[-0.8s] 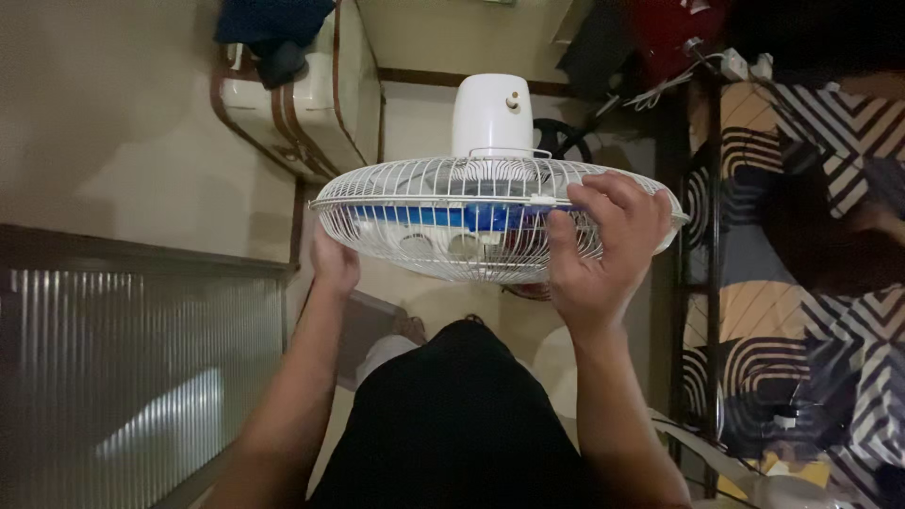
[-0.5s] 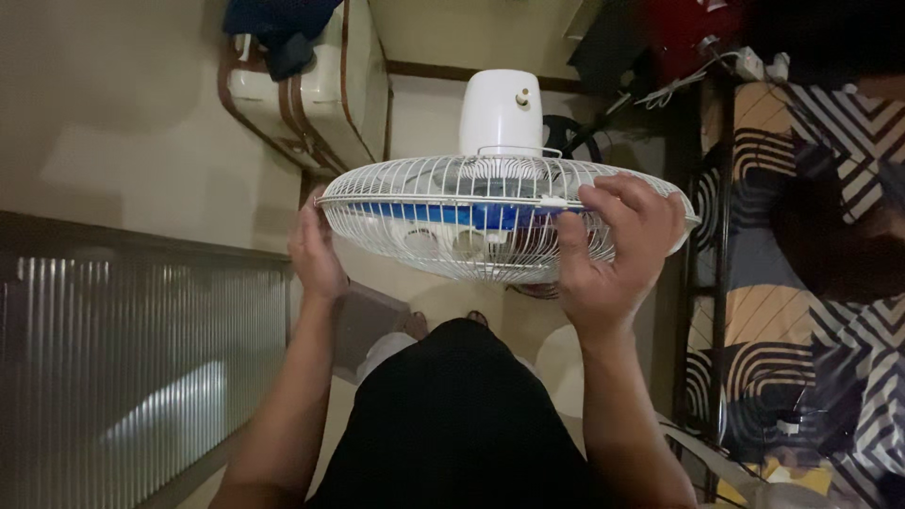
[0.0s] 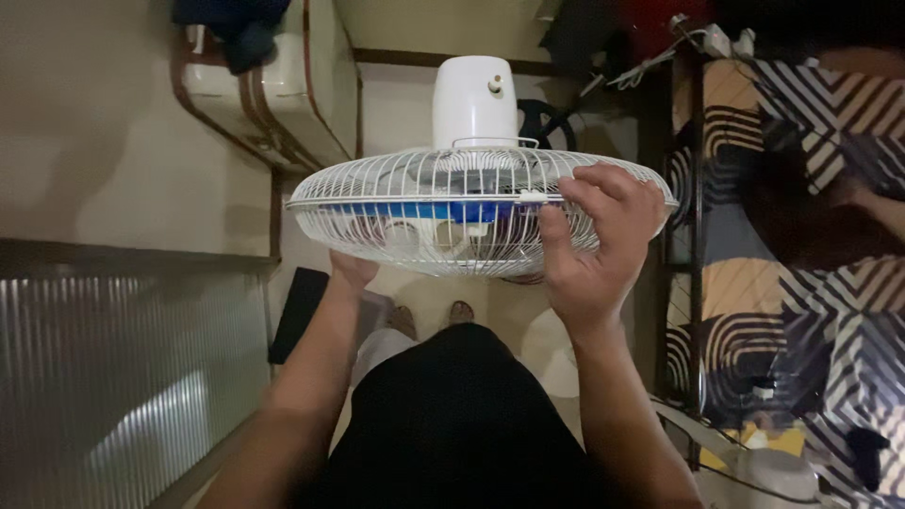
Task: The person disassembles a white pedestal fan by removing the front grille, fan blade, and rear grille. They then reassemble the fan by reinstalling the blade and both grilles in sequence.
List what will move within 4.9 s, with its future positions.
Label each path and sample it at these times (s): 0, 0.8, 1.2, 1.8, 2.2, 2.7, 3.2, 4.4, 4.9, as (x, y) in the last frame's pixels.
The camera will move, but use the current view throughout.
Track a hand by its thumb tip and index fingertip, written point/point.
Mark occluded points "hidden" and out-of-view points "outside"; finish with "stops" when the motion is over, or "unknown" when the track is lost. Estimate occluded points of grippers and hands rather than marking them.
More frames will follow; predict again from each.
white pedestal fan with blue blades: (475, 206) (468, 198) (464, 199) (467, 195) (470, 200) (528, 239) (486, 227) (417, 236) (312, 243)
left hand: (342, 215)/(362, 198) (375, 200)/(398, 186) (387, 199)/(410, 185) stops
right hand: (540, 209)/(563, 188) (531, 208)/(552, 191) (532, 205)/(547, 192) (545, 203)/(555, 186) (545, 199)/(557, 186) (558, 219)/(573, 197) (693, 209)/(664, 184) (599, 165)/(568, 152) (499, 122)/(464, 114)

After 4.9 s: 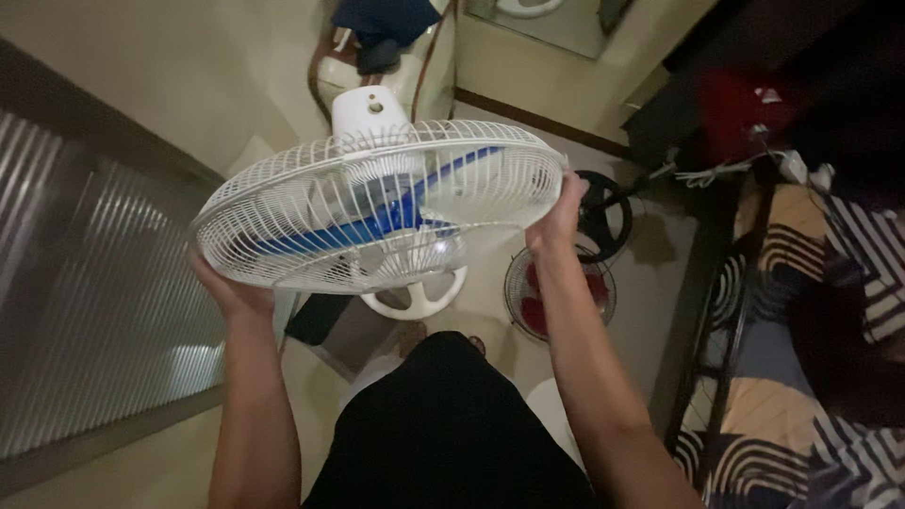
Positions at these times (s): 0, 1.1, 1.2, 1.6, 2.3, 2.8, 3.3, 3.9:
white pedestal fan with blue blades: (389, 211) (366, 214) (366, 219) (352, 225) stops
left hand: (190, 249)/(224, 215) (213, 278)/(241, 248) (220, 287)/(247, 254) (356, 298)/(364, 300) (359, 303)/(378, 308) (352, 350)/(388, 380) (428, 357)/(428, 381) (548, 329)/(540, 342)
right hand: (568, 169)/(539, 155) (530, 157)/(502, 147) (529, 166)/(503, 152) (462, 241)/(451, 232) (444, 283)/(429, 286) (483, 312)/(465, 356) (478, 336)/(475, 353) (564, 346)/(555, 354)

